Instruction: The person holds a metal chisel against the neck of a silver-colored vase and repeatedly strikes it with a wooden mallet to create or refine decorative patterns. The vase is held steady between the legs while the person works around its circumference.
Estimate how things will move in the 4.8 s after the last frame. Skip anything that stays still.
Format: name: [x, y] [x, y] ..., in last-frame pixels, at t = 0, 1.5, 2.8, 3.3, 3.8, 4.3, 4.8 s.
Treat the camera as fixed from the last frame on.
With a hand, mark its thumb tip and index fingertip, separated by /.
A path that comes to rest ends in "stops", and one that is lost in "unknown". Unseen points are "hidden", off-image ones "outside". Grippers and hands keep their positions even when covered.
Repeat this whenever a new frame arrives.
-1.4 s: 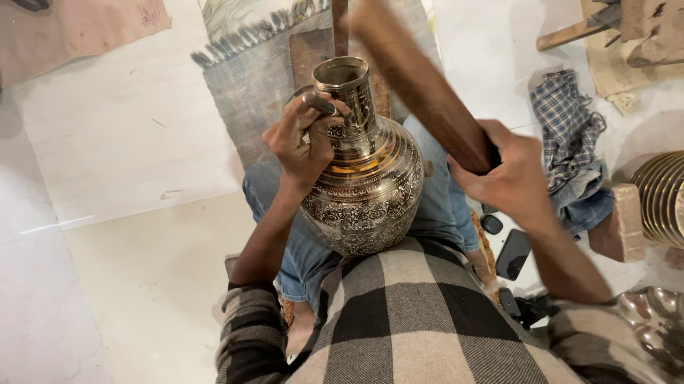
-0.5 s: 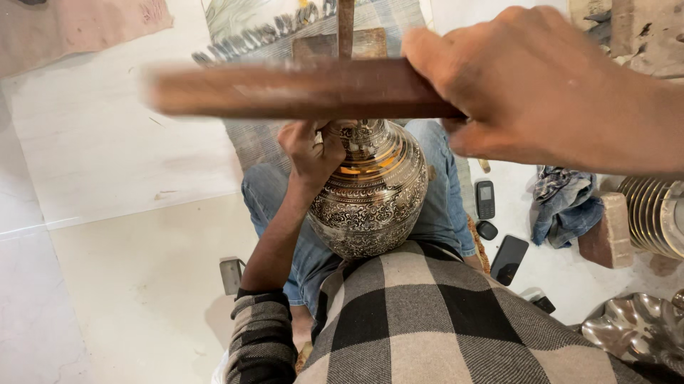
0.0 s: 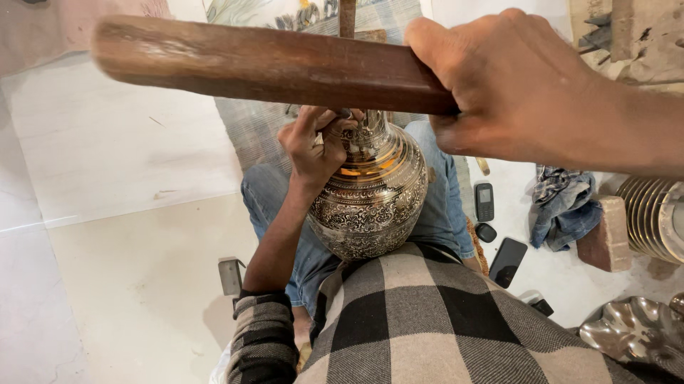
wooden mallet stick: [337, 77] [352, 73] [383, 60] [379, 69] [447, 59] [404, 59] [364, 57]
small metal chisel: [344, 113] [346, 110] [348, 100] [350, 103] [354, 101] [346, 97] [346, 100]
left hand: [345, 113]/[339, 98] [340, 112]/[344, 91] [340, 103]/[344, 80] [339, 106]/[342, 82] [341, 105]/[352, 87] [334, 108]/[335, 84] [329, 110]/[332, 83]
right hand: [449, 122]/[442, 62] [448, 102]/[440, 55] [480, 92]/[478, 52] [463, 90]/[456, 52] [434, 135]/[440, 106] [446, 124]/[443, 70] [444, 107]/[444, 59]

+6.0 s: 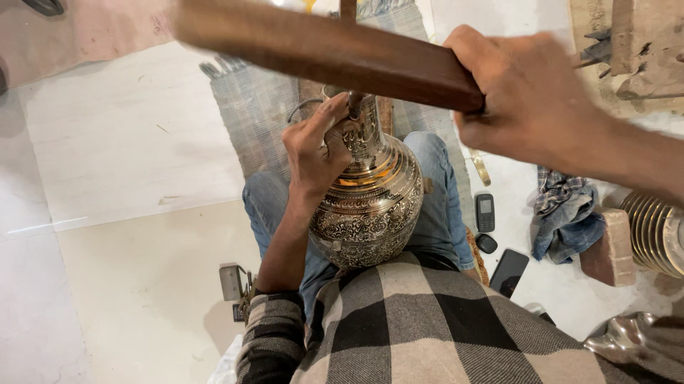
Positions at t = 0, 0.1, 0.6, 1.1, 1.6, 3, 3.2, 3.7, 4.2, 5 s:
wooden mallet stick: [369, 62] [386, 86] [400, 65] [405, 82] [414, 83] [457, 169] [440, 179] [442, 177] [442, 179] [454, 180]
small metal chisel: [354, 106] [355, 115] [360, 105] [361, 108] [359, 107] [279, 137] [281, 127] [274, 122] [295, 153] [282, 100]
left hand: [335, 119]/[342, 95] [337, 122]/[350, 100] [334, 121]/[349, 95] [336, 115]/[355, 93] [336, 107]/[355, 90] [302, 121]/[288, 95] [304, 120]/[293, 92] [298, 109]/[282, 74] [308, 135]/[288, 106] [314, 97]/[300, 67]
right hand: [457, 103]/[459, 68] [480, 121]/[476, 88] [469, 117]/[468, 86] [481, 129]/[485, 105] [483, 114]/[484, 94] [415, 196]/[415, 189] [404, 196]/[395, 188] [409, 193]/[392, 187] [419, 190]/[404, 181] [415, 208]/[414, 203]

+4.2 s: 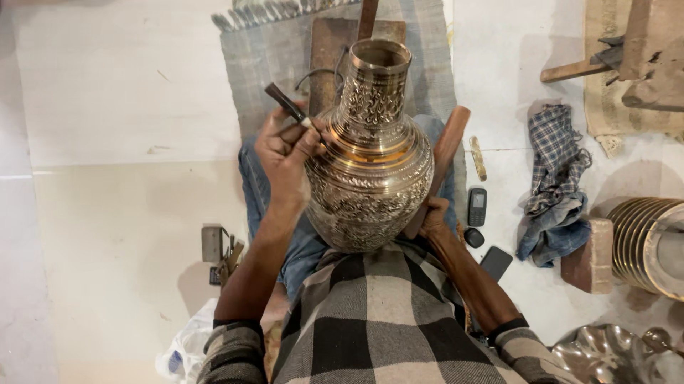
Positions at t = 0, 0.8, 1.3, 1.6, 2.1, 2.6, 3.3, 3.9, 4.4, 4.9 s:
wooden mallet stick: [439, 169] [451, 171] [438, 155] [435, 122] [445, 101] [424, 83] [453, 61] [431, 68] [417, 92] [488, 105]
small metal chisel: [298, 114] [293, 58] [365, 92] [370, 100] [355, 112] [361, 104] [363, 106] [365, 107] [361, 109] [371, 108]
left hand: [314, 97]/[298, 65] [326, 59]/[316, 27] [348, 102]/[364, 64] [330, 122]/[362, 89] [325, 125]/[353, 93] [323, 130]/[352, 92] [325, 130]/[353, 91] [324, 128]/[357, 88] [329, 122]/[357, 93] [324, 126]/[363, 91]
right hand: [415, 176]/[401, 167] [409, 194]/[409, 190] [419, 181]/[434, 175] [431, 161]/[442, 149] [474, 131]/[479, 113] [463, 104]/[471, 97] [448, 109]/[447, 94] [443, 114]/[449, 103] [453, 118]/[466, 106] [465, 134]/[478, 150]

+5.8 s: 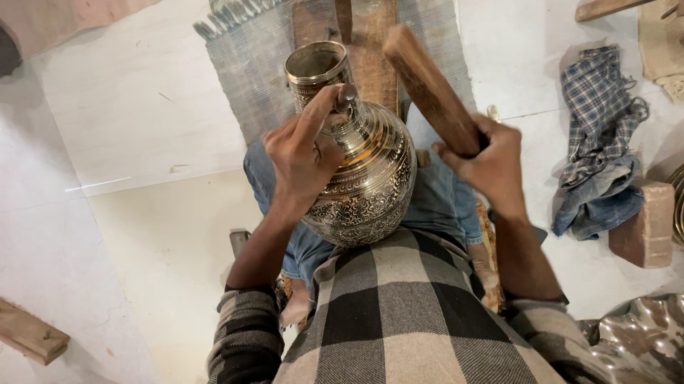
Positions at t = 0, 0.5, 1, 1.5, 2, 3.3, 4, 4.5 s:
wooden mallet stick: [440, 101] [476, 54] [443, 64] [431, 80] [382, 59] [341, 76] [371, 66] [363, 65]
small metal chisel: [343, 100] [326, 103] [336, 97] [300, 101] [313, 107] hidden [306, 111] [311, 100]
left hand: [317, 130]/[329, 82] [307, 122]/[306, 86] [303, 139]/[315, 82] [301, 110]/[290, 82] [302, 114]/[297, 93] [293, 132]/[298, 105] [292, 136]/[290, 96] [296, 127]/[293, 91]
right hand: [444, 152]/[458, 132] [457, 89]/[473, 78] [445, 111]/[458, 82] [424, 122]/[441, 115] [415, 91]/[412, 49] [389, 96]/[401, 74] [395, 88]/[392, 57] [394, 103]/[400, 83]

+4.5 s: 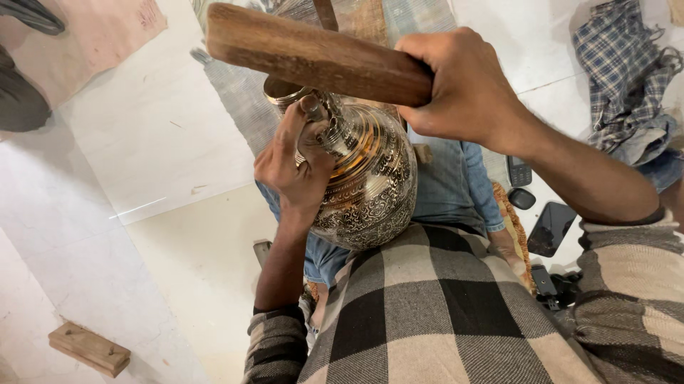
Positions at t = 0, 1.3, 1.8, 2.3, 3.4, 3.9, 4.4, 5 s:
wooden mallet stick: [358, 66] [396, 50] [395, 56] [367, 50] [345, 42] [383, 54] [386, 60] [446, 55]
small metal chisel: [312, 109] [318, 98] [329, 107] [326, 97] [334, 90] [318, 91] [302, 92] [353, 73]
left hand: [302, 136]/[292, 104] [308, 127]/[305, 84] [311, 117]/[316, 91] [307, 125]/[306, 90] [317, 121]/[313, 82] [321, 126]/[319, 82] [310, 95]/[296, 82] [334, 95]/[345, 64]
right hand: [395, 99]/[398, 79] [435, 84]/[437, 49] [408, 106]/[419, 73] [419, 89]/[430, 70] [421, 72]/[420, 47] [421, 75]/[423, 49] [431, 84]/[434, 65] [457, 102]/[471, 81]

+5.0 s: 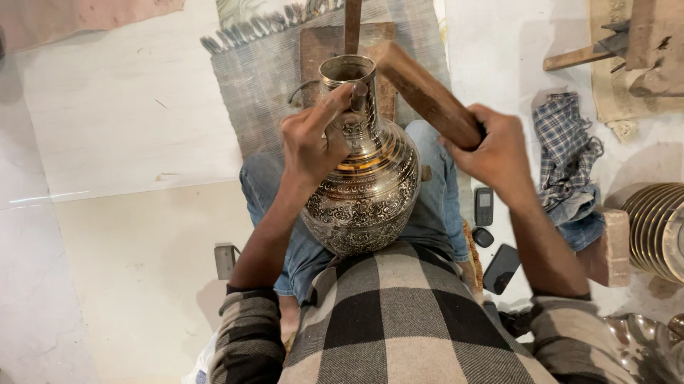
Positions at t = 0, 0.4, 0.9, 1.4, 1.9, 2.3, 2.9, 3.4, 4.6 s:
wooden mallet stick: [436, 102] [487, 75] [489, 61] [484, 73] [509, 64] [496, 80] [482, 109] [557, 28] [499, 157]
small metal chisel: [357, 96] [356, 95] [363, 88] [366, 91] [371, 91] [373, 94] [379, 100] [377, 90] [420, 113]
left hand: [334, 112]/[353, 85] [338, 106]/[348, 70] [342, 107]/[357, 72] [341, 116]/[359, 75] [337, 114]/[364, 74] [338, 117]/[366, 76] [339, 113]/[377, 90] [344, 115]/[366, 74] [389, 91]/[431, 94]
right hand: [440, 143]/[452, 129] [496, 100]/[504, 76] [497, 102]/[510, 86] [499, 103]/[508, 89] [490, 113]/[505, 107] [488, 118]/[497, 111] [492, 133]/[505, 123] [484, 88]/[497, 82] [453, 172]/[467, 167]

